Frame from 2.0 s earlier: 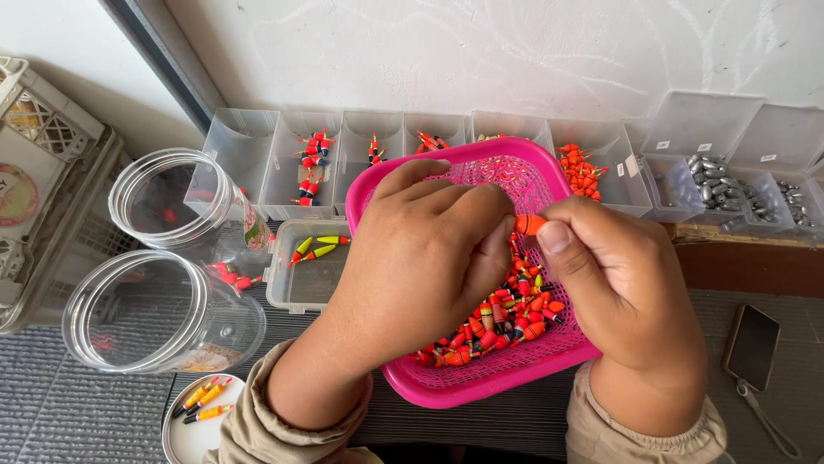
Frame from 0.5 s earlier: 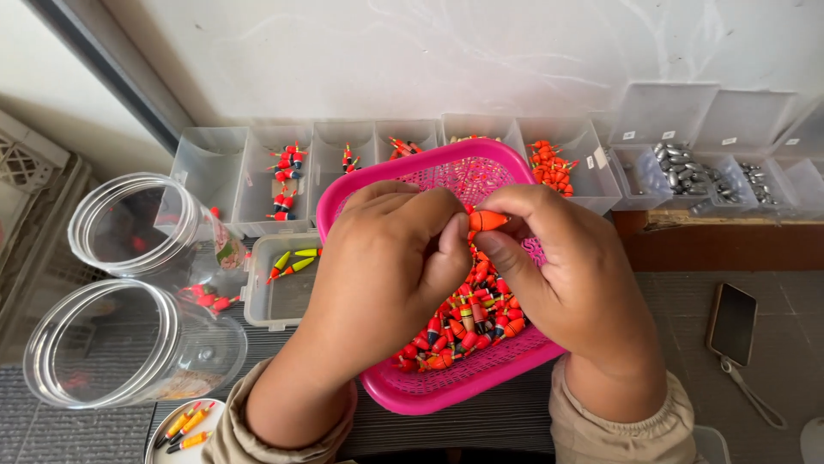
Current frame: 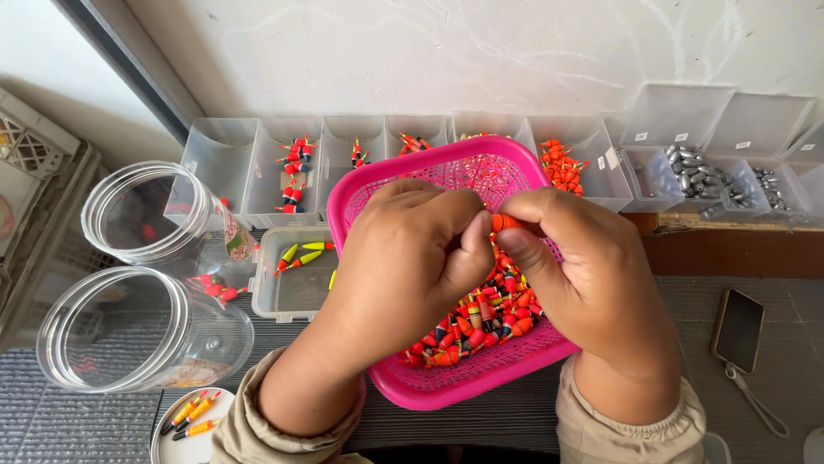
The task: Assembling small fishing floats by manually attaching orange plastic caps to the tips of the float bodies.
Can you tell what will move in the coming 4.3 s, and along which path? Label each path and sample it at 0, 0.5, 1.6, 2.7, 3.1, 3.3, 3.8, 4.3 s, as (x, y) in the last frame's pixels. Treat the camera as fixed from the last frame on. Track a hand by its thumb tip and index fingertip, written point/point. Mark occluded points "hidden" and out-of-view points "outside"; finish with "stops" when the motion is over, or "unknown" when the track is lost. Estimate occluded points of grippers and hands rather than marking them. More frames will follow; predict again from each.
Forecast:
orange fishing float: hidden hidden hidden (493, 224) (510, 228) (512, 226) (500, 217) (511, 220)
left hand: (481, 223)/(451, 253) (493, 227)/(459, 257) (408, 180)/(404, 193) (500, 231)/(496, 224) (496, 226)/(506, 222) (492, 219)/(506, 218) (508, 226)/(492, 213) (515, 232)/(493, 228)
right hand: (508, 237)/(508, 220) (519, 237)/(516, 237) (457, 226)/(445, 231) (522, 245)/(542, 201) (543, 207)/(536, 255) (544, 203)/(532, 242) (529, 217)/(530, 248) (538, 216)/(536, 249)

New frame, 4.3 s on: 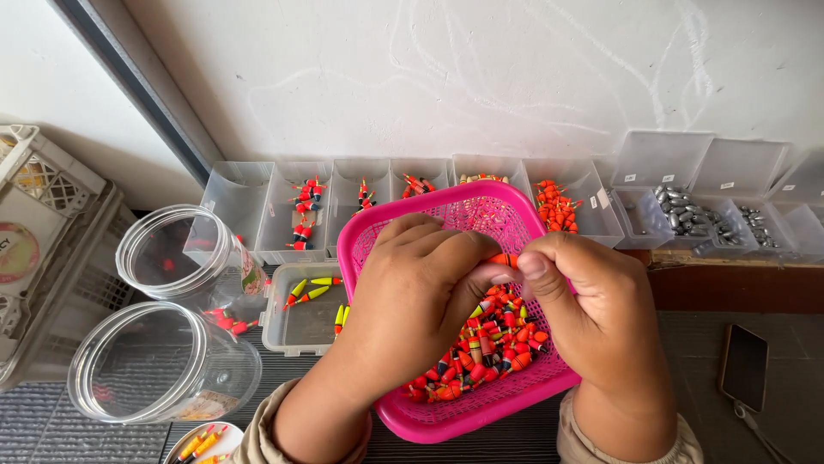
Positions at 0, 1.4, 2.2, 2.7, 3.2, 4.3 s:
left hand: (508, 271)/(489, 267) (494, 267)/(495, 259) (497, 264)/(483, 255) (494, 265)/(472, 266) (495, 262)/(476, 267) (504, 276)/(487, 257)
right hand: (529, 257)/(529, 286) (527, 252)/(530, 298) (533, 255)/(524, 276) stops

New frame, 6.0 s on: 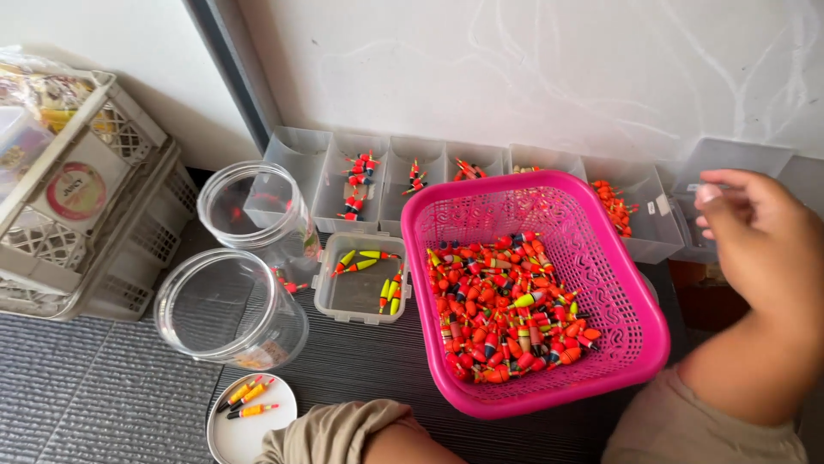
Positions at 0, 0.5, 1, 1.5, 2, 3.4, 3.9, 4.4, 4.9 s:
orange fishing float: hidden hidden (498, 255) (606, 265) (617, 268) (602, 256) (599, 252) (605, 252) (596, 247)
right hand: (704, 192)/(699, 181) (469, 297)/(446, 281) (506, 266)/(488, 261) (597, 274)/(611, 254) (623, 272)/(610, 275) (617, 248)/(604, 266) (605, 252)/(599, 262) (611, 254)/(603, 260) (609, 246)/(607, 243)

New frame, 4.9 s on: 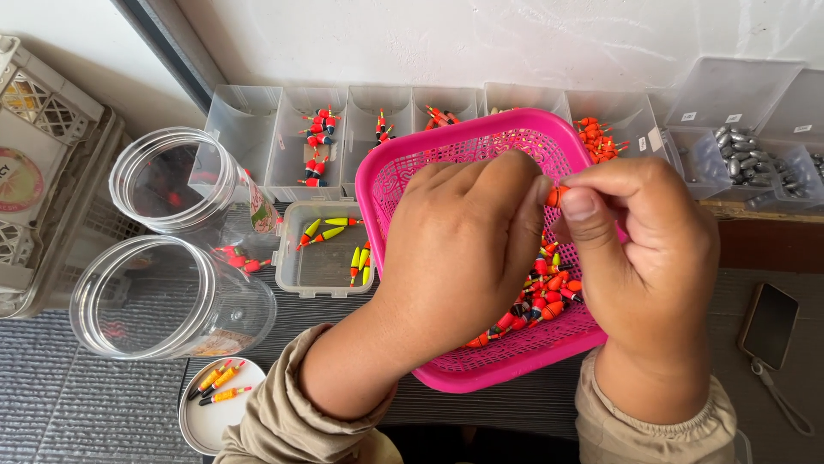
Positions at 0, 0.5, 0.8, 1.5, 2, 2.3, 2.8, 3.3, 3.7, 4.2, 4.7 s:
orange fishing float: (558, 196) (552, 195) (560, 206) (612, 186) hidden hidden hidden hidden hidden hidden hidden
orange fishing float: hidden hidden hidden hidden hidden hidden hidden (568, 226) (565, 213) (562, 194) (561, 200)
left hand: (537, 187)/(514, 208) (530, 185)/(506, 212) (538, 192)/(516, 213) (544, 190)/(534, 184) (528, 176)/(524, 149) (518, 175)/(515, 150) (486, 164)/(489, 141) (547, 214)/(502, 233) (558, 203)/(534, 209) (566, 209)/(555, 178) (568, 211)/(536, 206)
right hand: (573, 194)/(573, 189) (562, 211)/(564, 188) (573, 211)/(562, 218) (624, 189)/(618, 182) (686, 120)/(692, 117) (502, 231)/(489, 239) (400, 166)/(390, 166) (562, 247)/(555, 205) (572, 224)/(573, 208) (598, 187)/(583, 221) (590, 192)/(586, 229)

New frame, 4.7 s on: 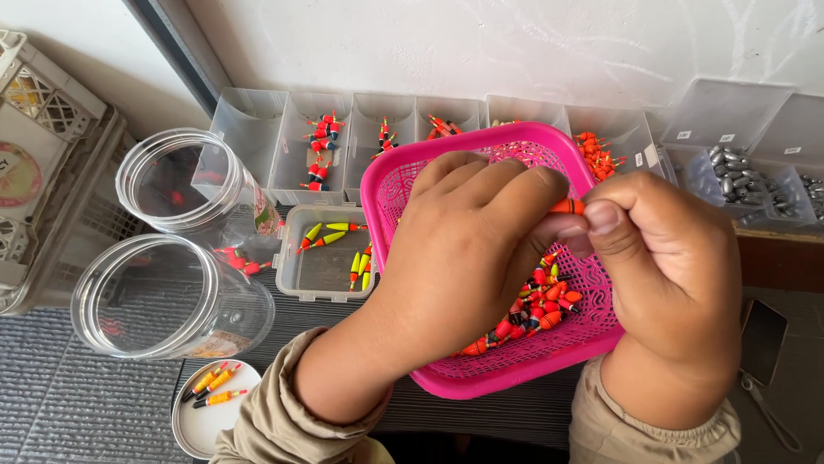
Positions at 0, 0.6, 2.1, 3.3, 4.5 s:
orange fishing float: (566, 208) (580, 205) (688, 135) hidden hidden
left hand: (574, 218)/(543, 213) (568, 218)/(518, 213) (558, 205)/(551, 149) (529, 214)/(480, 181) (560, 212)/(528, 225)
right hand: (594, 201)/(589, 237) (611, 200)/(593, 224) (725, 134)/(703, 149) (522, 224)/(508, 233) (593, 193)/(584, 225)

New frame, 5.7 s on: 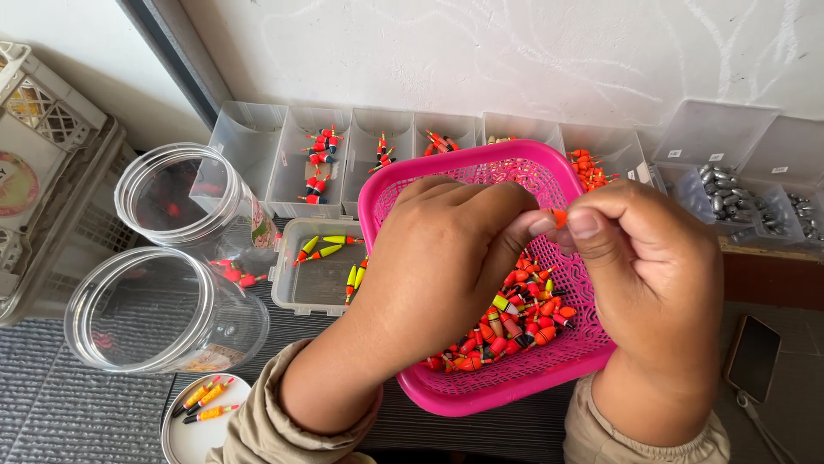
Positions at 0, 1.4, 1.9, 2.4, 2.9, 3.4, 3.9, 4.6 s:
orange fishing float: (558, 218) (548, 215) (643, 176) (623, 177) hidden hidden hidden hidden
orange fishing float: hidden hidden hidden hidden hidden hidden (524, 246) (551, 235)
left hand: (546, 219)/(516, 234) (538, 215)/(503, 232) (525, 213)/(525, 169) (521, 205)/(518, 167) (492, 192)/(484, 160) (477, 195)/(462, 176) (514, 224)/(474, 246) (568, 251)/(542, 229)
right hand: (576, 204)/(567, 234) (562, 218)/(558, 231) (676, 191)/(664, 188) (681, 172)/(679, 162) (453, 276)/(475, 278) (441, 245)/(449, 236) (532, 249)/(528, 227) (581, 234)/(567, 255)

